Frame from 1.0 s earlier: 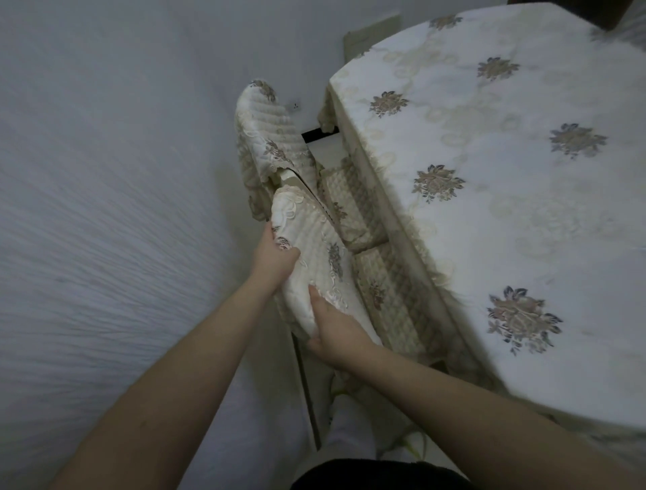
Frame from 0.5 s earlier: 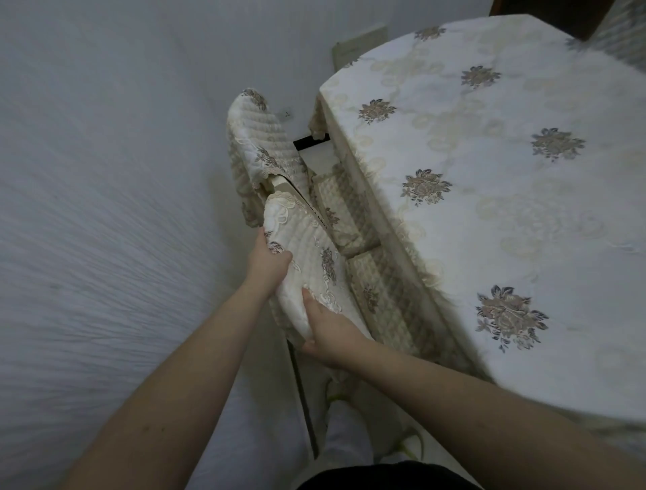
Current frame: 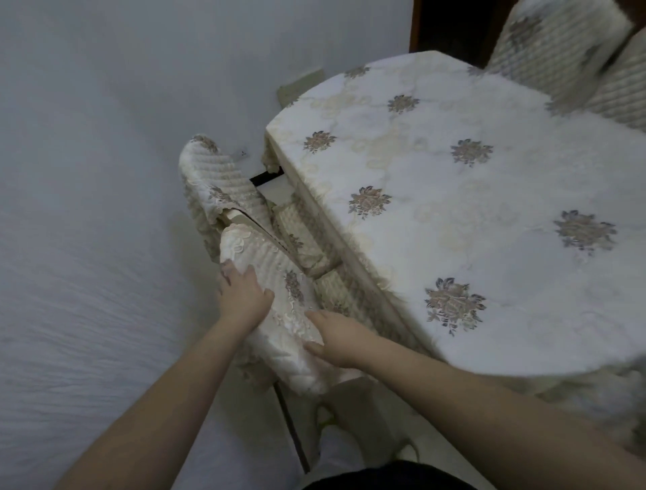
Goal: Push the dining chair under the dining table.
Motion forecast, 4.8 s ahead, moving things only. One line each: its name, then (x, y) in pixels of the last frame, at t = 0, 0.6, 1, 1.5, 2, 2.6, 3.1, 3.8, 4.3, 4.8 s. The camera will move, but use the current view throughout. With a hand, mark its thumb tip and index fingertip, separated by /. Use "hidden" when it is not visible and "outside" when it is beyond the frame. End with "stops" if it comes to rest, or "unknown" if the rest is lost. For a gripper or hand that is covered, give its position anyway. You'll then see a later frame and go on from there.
left hand: (267, 287)/(247, 263) (389, 288)/(388, 256) (502, 342)/(514, 305) outside outside outside outside outside outside outside
right hand: (304, 340)/(307, 305) (426, 322)/(439, 286) (535, 382)/(569, 347) outside outside outside outside outside outside outside

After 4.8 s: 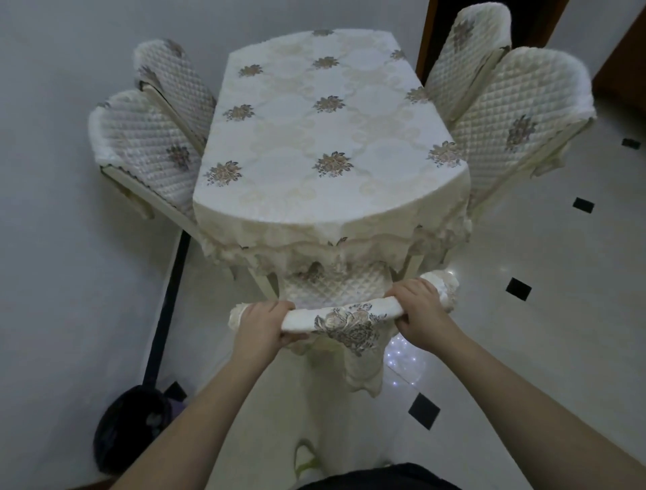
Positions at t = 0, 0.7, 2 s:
left hand: (308, 337)/(291, 318) (302, 337)/(295, 313) (289, 337)/(269, 316)
right hand: (400, 315)/(389, 303) (400, 312)/(390, 298) (391, 315)/(384, 281)

